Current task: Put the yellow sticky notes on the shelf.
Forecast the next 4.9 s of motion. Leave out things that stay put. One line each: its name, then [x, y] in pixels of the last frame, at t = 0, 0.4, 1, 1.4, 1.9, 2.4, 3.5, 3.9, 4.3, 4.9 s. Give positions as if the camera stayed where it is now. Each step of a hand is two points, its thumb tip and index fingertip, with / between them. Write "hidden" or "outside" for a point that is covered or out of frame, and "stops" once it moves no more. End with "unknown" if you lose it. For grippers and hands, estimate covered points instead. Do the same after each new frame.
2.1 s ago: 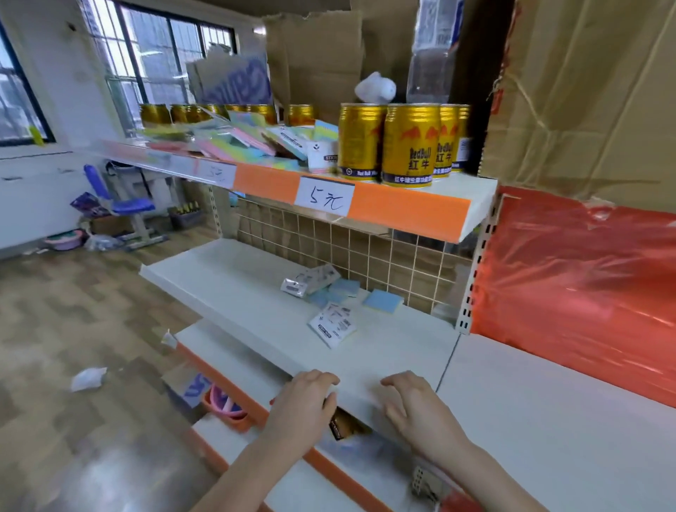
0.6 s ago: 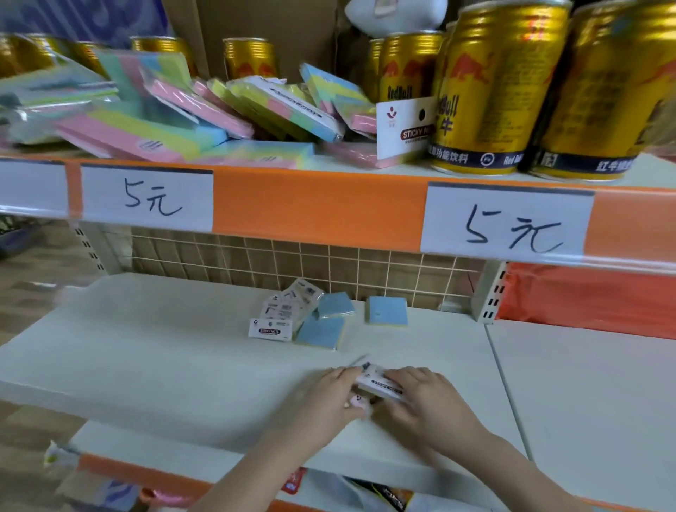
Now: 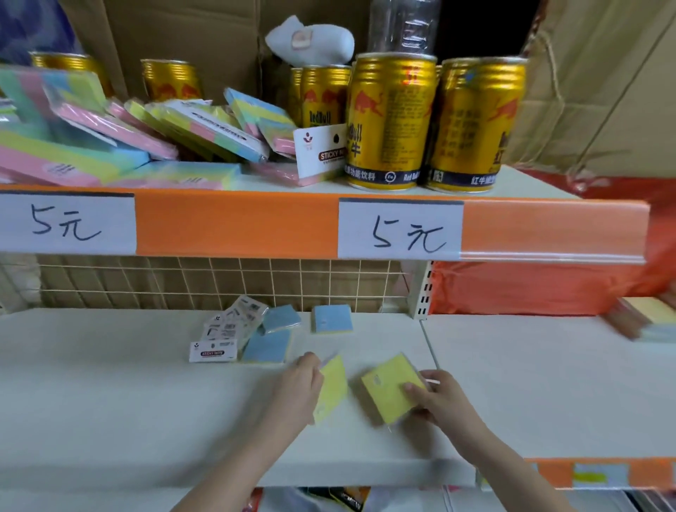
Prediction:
yellow sticky note pack: [331, 387] [339, 417] [375, 400] [480, 389] [640, 399] outside [647, 313] hidden hidden hidden
yellow sticky note pack: [394, 387] [406, 409] [425, 404] [552, 397] outside outside outside outside [660, 305] [656, 301]
left hand: [316, 375]/[318, 374] [343, 376]/[343, 376] [383, 426]/[378, 370] [485, 430]/[475, 390] [666, 471]/[645, 400] outside outside/[660, 294] [642, 297]/[631, 280] [648, 322]/[639, 303] [660, 325]/[658, 312]
right hand: [404, 385]/[413, 379] [411, 380]/[411, 369] [421, 423]/[425, 362] [550, 436]/[549, 383] outside outside outside outside [664, 317]/[648, 288] [663, 314]/[648, 296]

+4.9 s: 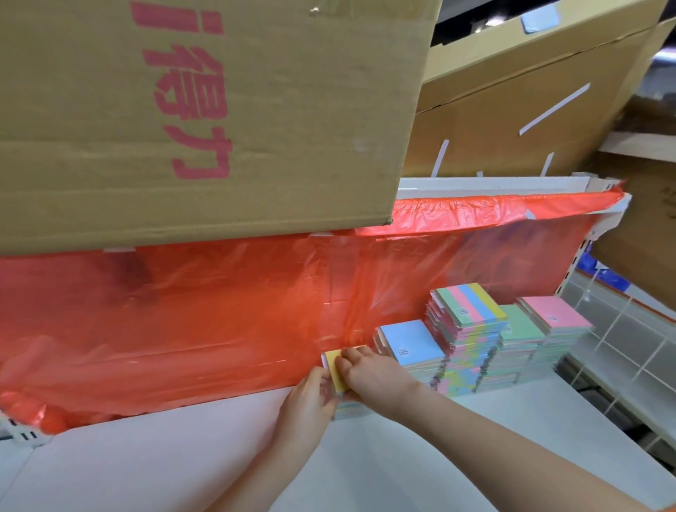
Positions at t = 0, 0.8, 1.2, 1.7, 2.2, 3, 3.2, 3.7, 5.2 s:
yellow sticky note pack: [338, 367] [355, 365] stops
blue sticky note pack: outside outside outside outside outside outside outside outside [148, 478]
left hand: [341, 399]/[337, 383] [264, 446]/[278, 435] outside outside outside outside outside outside outside
right hand: [348, 382]/[343, 356] [316, 471]/[306, 462] outside/[248, 511] outside outside outside outside outside outside

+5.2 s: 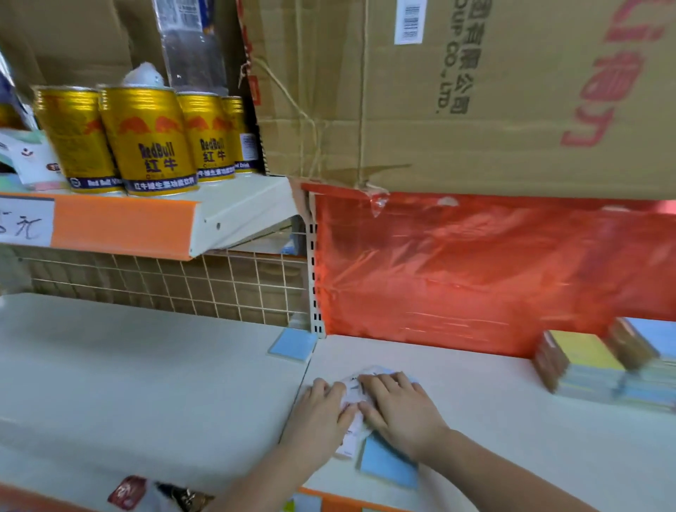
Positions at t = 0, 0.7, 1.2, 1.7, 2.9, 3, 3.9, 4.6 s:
yellow sticky note pack: hidden [362, 415] [336, 401] [354, 413] [347, 389] [354, 382] [526, 340] [562, 339]
yellow sticky note pack: [354, 399] [398, 404] [384, 409] [422, 378] [381, 423] [389, 419] [592, 340] [600, 344]
blue sticky note pack: [389, 460] [427, 466] stops
blue sticky note pack: [407, 380] [441, 387] stops
left hand: [356, 400]/[344, 390] [359, 421]/[361, 388] [337, 386]/[354, 376] [355, 387]/[361, 352] [353, 400]/[357, 354] [362, 394]/[365, 347] [540, 357]/[539, 309] [584, 355]/[578, 312]
right hand: [363, 402]/[359, 373] [433, 441]/[435, 429] [391, 438]/[389, 396] [445, 367]/[444, 373] [397, 436]/[391, 388] [402, 434]/[404, 389] [604, 360]/[602, 321] [601, 340]/[593, 316]

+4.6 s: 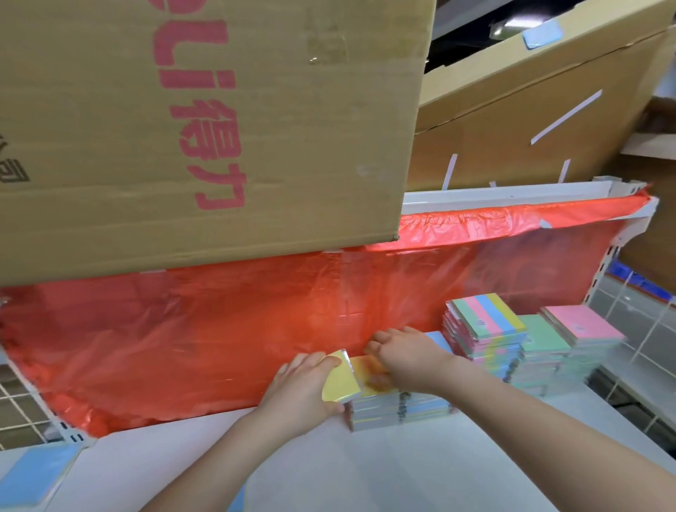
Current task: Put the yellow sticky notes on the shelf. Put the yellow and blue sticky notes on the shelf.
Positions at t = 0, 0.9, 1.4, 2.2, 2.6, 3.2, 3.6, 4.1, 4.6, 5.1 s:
yellow sticky note pack: [339, 378] [381, 371] [376, 370] [376, 370] [376, 370] [376, 370] [376, 370] [376, 370] hidden hidden
yellow sticky note pack: hidden hidden hidden outside outside outside outside outside [275, 423] [311, 397]
yellow sticky note pack: hidden hidden hidden [192, 507] [178, 507] [205, 476] outside [220, 494] [341, 383] [362, 368]
left hand: [347, 399]/[345, 349] [387, 397]/[385, 350] [202, 466]/[222, 441] outside outside/[73, 505] outside outside/[133, 504] outside/[154, 490] [262, 449]/[286, 384] [302, 421]/[319, 362]
right hand: [368, 373]/[366, 344] [412, 360]/[405, 359] [274, 481]/[265, 474] outside outside/[176, 491] [225, 448]/[217, 462] outside/[219, 466] outside/[215, 459] [341, 416]/[343, 361] [366, 393]/[362, 346]

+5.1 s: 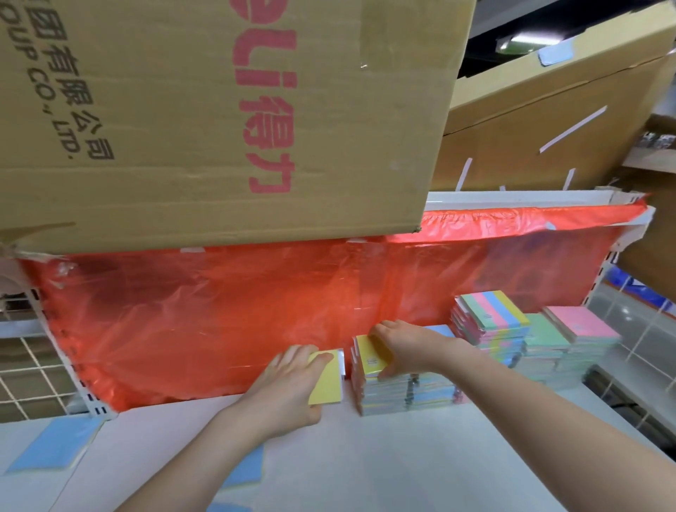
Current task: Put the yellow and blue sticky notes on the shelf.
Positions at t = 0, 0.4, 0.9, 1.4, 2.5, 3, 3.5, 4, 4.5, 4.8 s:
yellow sticky note pack: [326, 378] [351, 363] [395, 351] [385, 350] stops
blue sticky note pack: [228, 508] [228, 508] [228, 508] [228, 508] outside [289, 495] [402, 400] [429, 313] [429, 333] [429, 335]
left hand: [320, 397]/[336, 344] [354, 381]/[357, 334] [392, 370]/[395, 333] [360, 378]/[359, 353] outside [271, 491]/[272, 461] [390, 412]/[382, 411] [392, 347]/[400, 354] [309, 403]/[318, 401] [295, 465]/[290, 407]
right hand: [377, 377]/[374, 334] [380, 376]/[372, 333] [438, 328]/[429, 321] [395, 371]/[382, 367] outside/[219, 480] [305, 471]/[320, 443] [389, 426]/[399, 370] [473, 349]/[455, 327] [464, 368]/[437, 344] [446, 367]/[433, 346]

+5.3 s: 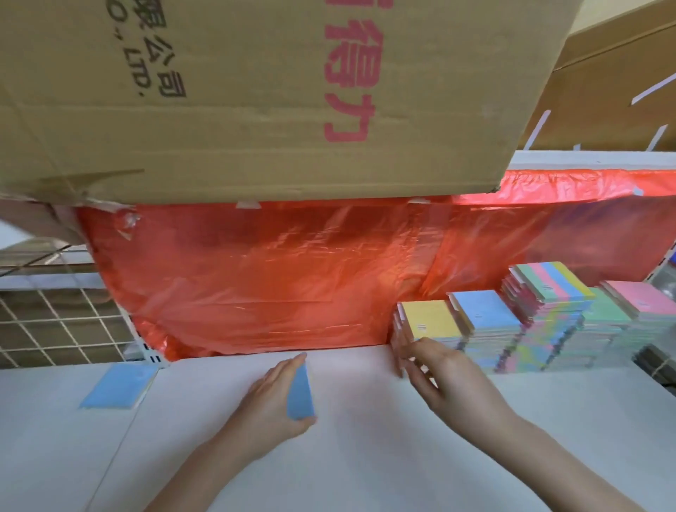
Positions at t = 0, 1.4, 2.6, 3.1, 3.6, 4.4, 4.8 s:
blue sticky note pack: [300, 393] [499, 298] [478, 298] stops
blue sticky note pack: [120, 385] [120, 385] [120, 385] [120, 385] [131, 383] [353, 439] [461, 378]
left hand: [319, 411]/[307, 347] [461, 326]/[469, 312] [448, 316]/[452, 300] [174, 397]/[186, 378] [137, 397]/[105, 379] [342, 459]/[373, 396] [414, 367]/[428, 351]
right hand: [405, 364]/[394, 358] [525, 310]/[529, 283] [492, 318]/[489, 316] [256, 381]/[252, 379] [206, 397]/[204, 393] [356, 396]/[346, 395] [475, 381]/[479, 355]

